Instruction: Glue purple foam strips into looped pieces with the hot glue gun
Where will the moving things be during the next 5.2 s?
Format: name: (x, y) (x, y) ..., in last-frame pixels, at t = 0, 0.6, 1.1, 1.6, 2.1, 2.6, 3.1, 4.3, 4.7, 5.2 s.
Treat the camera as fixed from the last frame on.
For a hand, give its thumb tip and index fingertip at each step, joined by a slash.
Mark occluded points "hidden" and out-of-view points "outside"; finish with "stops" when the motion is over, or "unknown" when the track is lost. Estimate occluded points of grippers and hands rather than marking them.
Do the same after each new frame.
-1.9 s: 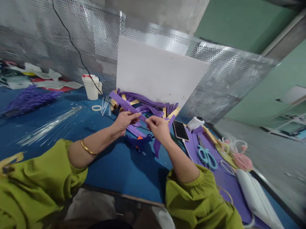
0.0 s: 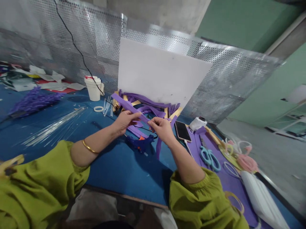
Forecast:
left hand: (142, 112)/(139, 114) (125, 100)/(126, 102) (122, 97)/(124, 102) (132, 103)/(133, 107) (147, 121)/(145, 121) (149, 124)/(147, 124) (149, 125)/(147, 125) (137, 110)/(137, 112) (127, 104)/(129, 105) (120, 100)/(127, 102)
right hand: (148, 122)/(150, 127) (153, 121)/(155, 126) (155, 120)/(157, 125) (153, 121)/(154, 125) (149, 118)/(147, 119) (153, 117)/(153, 120) (152, 119)/(152, 123) (149, 123)/(152, 129) stops

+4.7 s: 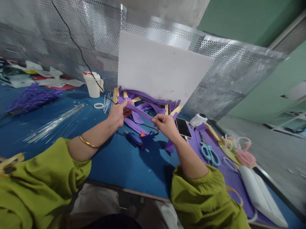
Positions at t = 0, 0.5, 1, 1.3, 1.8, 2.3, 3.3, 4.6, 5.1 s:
purple foam strip: (146, 116) (146, 116) (144, 116) (144, 117) (137, 107) (123, 102) (128, 110) (128, 116) (128, 116)
blue hot glue gun: (139, 139) (139, 139) (139, 139) (139, 139) (139, 139) (139, 139) (160, 115) (146, 123) (147, 123)
left hand: (127, 101)/(130, 102) (121, 96)/(128, 99) (142, 109)/(141, 112) (145, 110)/(142, 112) (141, 108)/(140, 108) (124, 105)/(124, 103) (129, 109)/(129, 108) (132, 112)/(134, 111) (132, 111)/(134, 111)
right hand: (152, 120)/(154, 124) (152, 120)/(155, 125) (149, 121)/(151, 126) (148, 120)/(149, 123) (146, 123)/(148, 108) (151, 128)/(149, 118) (156, 121)/(153, 121) (145, 129)/(145, 133) (145, 129)/(149, 137)

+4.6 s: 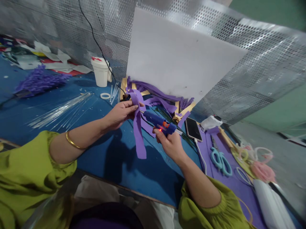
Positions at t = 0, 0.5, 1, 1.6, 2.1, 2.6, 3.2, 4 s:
purple foam strip: (137, 111) (137, 111) (136, 111) (136, 110) (134, 108) (133, 106) (131, 105) (130, 103)
blue hot glue gun: (159, 123) (160, 123) (160, 123) (159, 124) (158, 124) (157, 125) (157, 126) (156, 128)
left hand: (141, 107)/(143, 106) (141, 106)/(143, 106) (141, 106)/(142, 105) (140, 105)/(142, 103) (139, 103)/(141, 101) (137, 101)/(139, 100) (135, 100)/(137, 98) (133, 97)/(135, 95)
right hand: (154, 128)/(153, 132) (154, 128)/(157, 137) (153, 129)/(159, 139) (153, 129)/(160, 140) (151, 130)/(155, 138) (151, 131)/(156, 138) (150, 132)/(154, 138) (150, 135)/(150, 136)

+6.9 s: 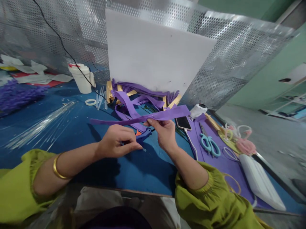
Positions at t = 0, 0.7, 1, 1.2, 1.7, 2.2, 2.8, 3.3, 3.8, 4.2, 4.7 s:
purple foam strip: (142, 119) (138, 123) (138, 124) (138, 124) (137, 123) (133, 122) (129, 118) (130, 118) (130, 121) (131, 121) (133, 122)
left hand: (143, 144)/(136, 148) (139, 127)/(141, 129) (139, 126)/(141, 128) (138, 126)/(140, 129) (137, 126)/(138, 127) (134, 123)/(135, 124) (130, 118)/(131, 119) (129, 118)/(130, 119) (132, 122)/(132, 123) (134, 123)/(134, 124) (135, 125)/(136, 125)
right hand: (147, 119)/(148, 120) (143, 123)/(143, 126) (142, 124)/(142, 124) (142, 125)/(142, 124) (141, 126)/(142, 125) (143, 125)/(151, 110) (149, 124)/(150, 114) (149, 122)/(150, 119) (150, 122)/(150, 123) (149, 123)/(149, 124) (148, 124)/(148, 125)

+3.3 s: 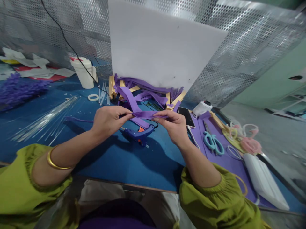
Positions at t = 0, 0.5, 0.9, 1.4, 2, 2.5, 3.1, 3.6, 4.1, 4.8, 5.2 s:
purple foam strip: (133, 114) (134, 117) (135, 117) (137, 118) (137, 119) (135, 116) (133, 112) (132, 104) (130, 118) (126, 109) (125, 105)
blue hot glue gun: (138, 135) (138, 135) (138, 135) (138, 135) (138, 135) (138, 135) (138, 135) (138, 135) (138, 135) (135, 137) (151, 124)
left hand: (133, 114)/(134, 115) (136, 118)/(136, 119) (137, 120)/(137, 120) (139, 121)/(139, 121) (138, 121)/(136, 123) (135, 118)/(132, 123) (130, 116)/(126, 122) (104, 105)/(102, 107) (132, 124)/(133, 119) (130, 111)/(128, 115) (125, 108)/(127, 109)
right hand: (153, 118)/(154, 116) (154, 119)/(154, 119) (153, 120)/(153, 121) (152, 121)/(152, 122) (157, 117)/(158, 118) (162, 113)/(164, 113) (172, 109)/(173, 109) (177, 108)/(178, 108) (148, 122)/(145, 119) (149, 136)/(137, 130) (148, 131)/(146, 124)

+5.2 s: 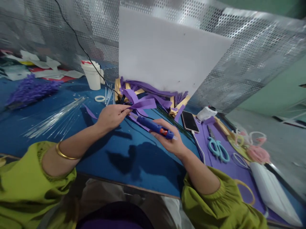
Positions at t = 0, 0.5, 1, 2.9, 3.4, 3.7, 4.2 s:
purple foam strip: (130, 107) (133, 110) (132, 111) stops
blue hot glue gun: (155, 127) (153, 125) (152, 126) (157, 121) (155, 124) stops
left hand: (130, 110)/(132, 111) (135, 113)/(135, 116) (135, 114)/(134, 119) (132, 116)/(134, 120) (132, 116)/(135, 120) (133, 117)/(137, 118) (133, 117)/(139, 115)
right hand: (153, 134)/(150, 127) (150, 131)/(152, 125) (149, 131)/(151, 127) (153, 127)/(157, 127) stops

